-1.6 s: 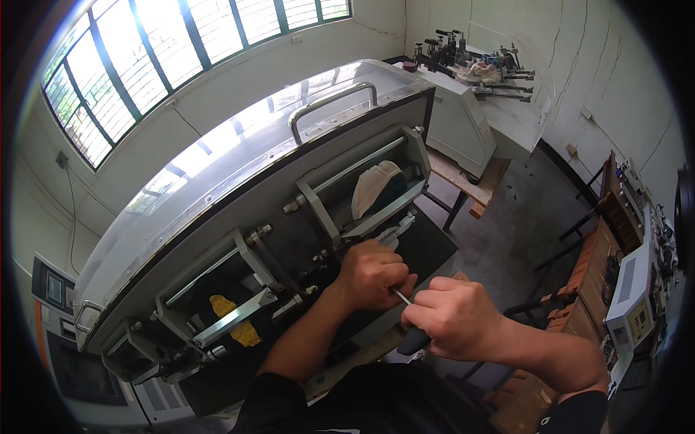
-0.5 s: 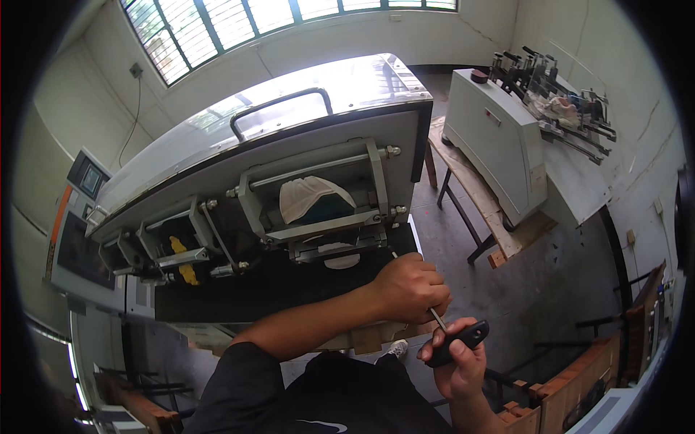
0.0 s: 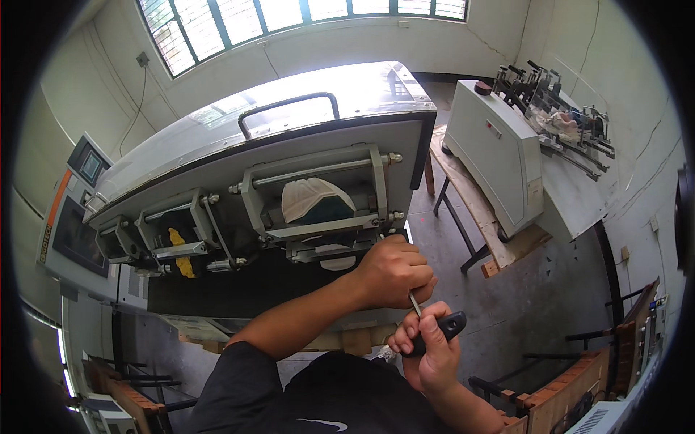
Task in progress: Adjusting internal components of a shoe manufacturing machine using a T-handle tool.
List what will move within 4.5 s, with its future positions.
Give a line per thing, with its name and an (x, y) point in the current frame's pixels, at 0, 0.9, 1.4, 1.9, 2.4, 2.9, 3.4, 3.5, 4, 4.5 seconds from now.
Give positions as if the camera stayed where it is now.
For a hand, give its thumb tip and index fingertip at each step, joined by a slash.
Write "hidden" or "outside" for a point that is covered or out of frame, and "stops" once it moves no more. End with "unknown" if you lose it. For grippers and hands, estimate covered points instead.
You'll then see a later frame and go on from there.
right hand: (432, 317)/(427, 324) (400, 315)/(410, 332) (392, 349)/(410, 320) (471, 330)/(440, 323) (399, 344)/(409, 338) (476, 349)/(433, 307) (406, 339)/(422, 313) (414, 345)/(409, 316) (372, 364)/(445, 318) (474, 346)/(423, 308)

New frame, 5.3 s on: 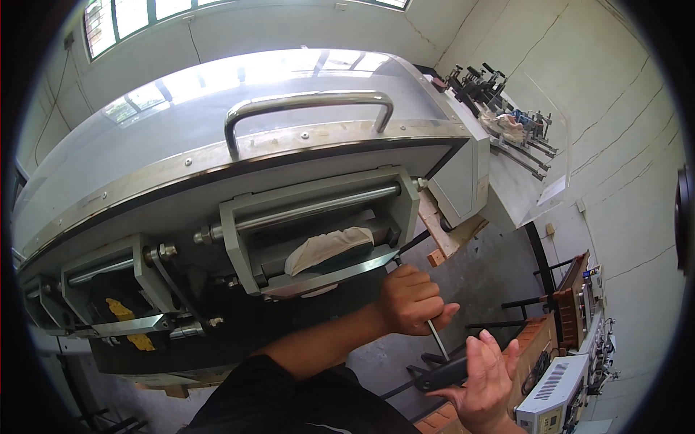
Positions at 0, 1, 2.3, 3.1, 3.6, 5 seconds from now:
T-handle wrench with black grip: (438, 340) (441, 332) (443, 328) (450, 335) (454, 328) (441, 317)
left hand: (450, 301)/(418, 312) (445, 304)/(425, 308) (443, 308)/(426, 306) (457, 307)/(434, 306) (465, 304)/(437, 308) (444, 295)/(430, 293)
right hand: (434, 390)/(474, 347) (438, 366)/(451, 361) (445, 360)/(449, 345) (436, 391)/(477, 357) (458, 357)/(473, 362) (459, 367)/(454, 328)

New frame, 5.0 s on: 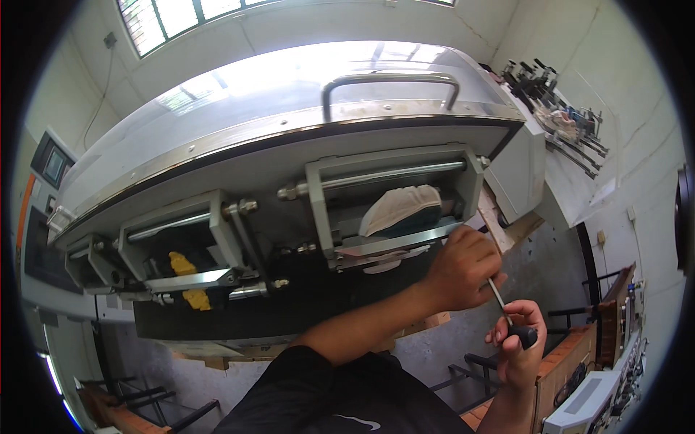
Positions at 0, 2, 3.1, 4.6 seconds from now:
T-handle wrench with black grip: (497, 296) (364, 326) (354, 324) (365, 329)
left hand: (502, 276)/(489, 273) (360, 323)/(356, 315) (357, 319)/(345, 311) (378, 313)/(359, 312)
right hand: (509, 345)/(508, 310) (388, 332)/(372, 323) (377, 328)/(364, 340) (360, 357)/(381, 340)

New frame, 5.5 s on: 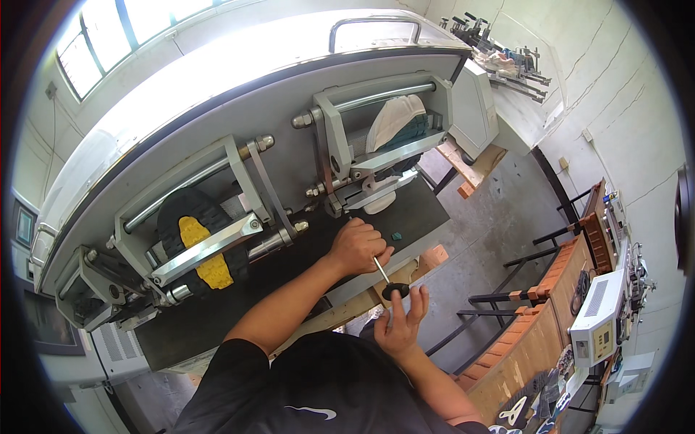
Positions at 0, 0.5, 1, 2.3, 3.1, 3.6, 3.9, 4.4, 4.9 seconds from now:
left hand: (388, 249)/(372, 255) (386, 250)/(371, 252) (383, 253)/(369, 253) (391, 256)/(377, 261) (387, 252)/(368, 262) (389, 251)/(370, 260) (387, 251)/(368, 260) (348, 251)/(355, 243) (359, 239)/(366, 245)
right hand: (384, 307)/(393, 292) (390, 289)/(399, 273) (398, 291)/(417, 271) (376, 313)/(391, 279) (374, 314)/(399, 282) (387, 307)/(393, 294) (382, 309)/(394, 290) (393, 309)/(400, 299) (408, 297)/(367, 311)

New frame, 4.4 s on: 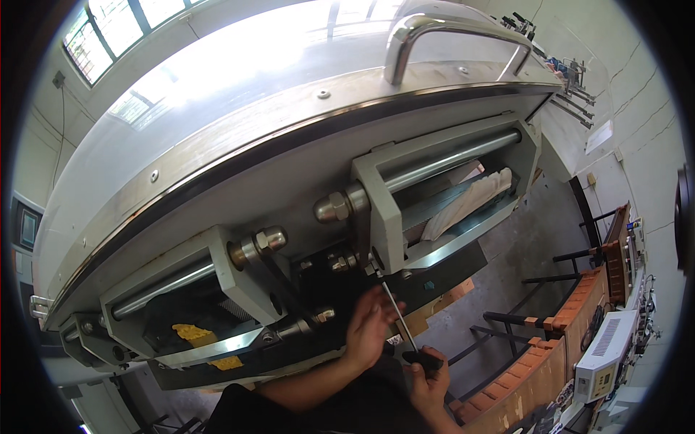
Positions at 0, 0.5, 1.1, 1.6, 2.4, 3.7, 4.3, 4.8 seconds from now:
T-handle wrench with black grip: (403, 322) (407, 339) (409, 341) (407, 342) (412, 341) (408, 331) stops
left hand: (376, 305)/(385, 294) (389, 293)/(397, 301) (388, 290)/(395, 300) (389, 290)/(396, 300) (388, 286)/(396, 297) (387, 277)/(393, 287) (388, 274)/(393, 283) (388, 273)/(393, 280)
right hand: (415, 363)/(424, 350) (432, 354)/(388, 363) (400, 367)/(425, 350) (436, 352)/(401, 360) (438, 348)/(420, 350) (446, 343)/(425, 335) (440, 344)/(421, 338) (440, 349)/(428, 338)

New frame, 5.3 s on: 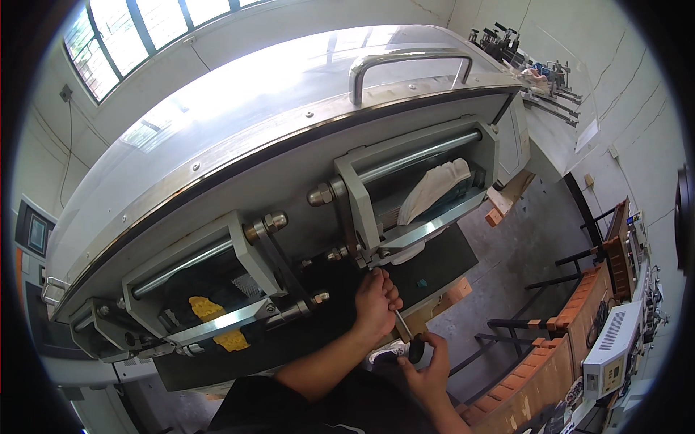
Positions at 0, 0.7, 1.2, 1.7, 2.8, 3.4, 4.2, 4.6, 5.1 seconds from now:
T-handle wrench with black grip: (402, 321) (400, 319) (399, 319) (391, 313) (395, 316) (445, 276) (450, 278) (459, 287) (468, 287)
left hand: (380, 269)/(386, 276) (379, 267)/(385, 274) (378, 265)/(383, 271) (371, 260)/(377, 266) (379, 274)/(388, 271) (424, 240)/(426, 229) (432, 239)/(440, 237) (434, 236)/(446, 248) (435, 235)/(447, 252)
right hand: (397, 363)/(429, 336) (392, 357)/(424, 334) (439, 328)/(422, 321) (384, 347)/(385, 329) (431, 334)/(393, 317) (450, 307)/(451, 281) (459, 303)/(447, 284) (460, 302)/(461, 281) (488, 307)/(478, 288)

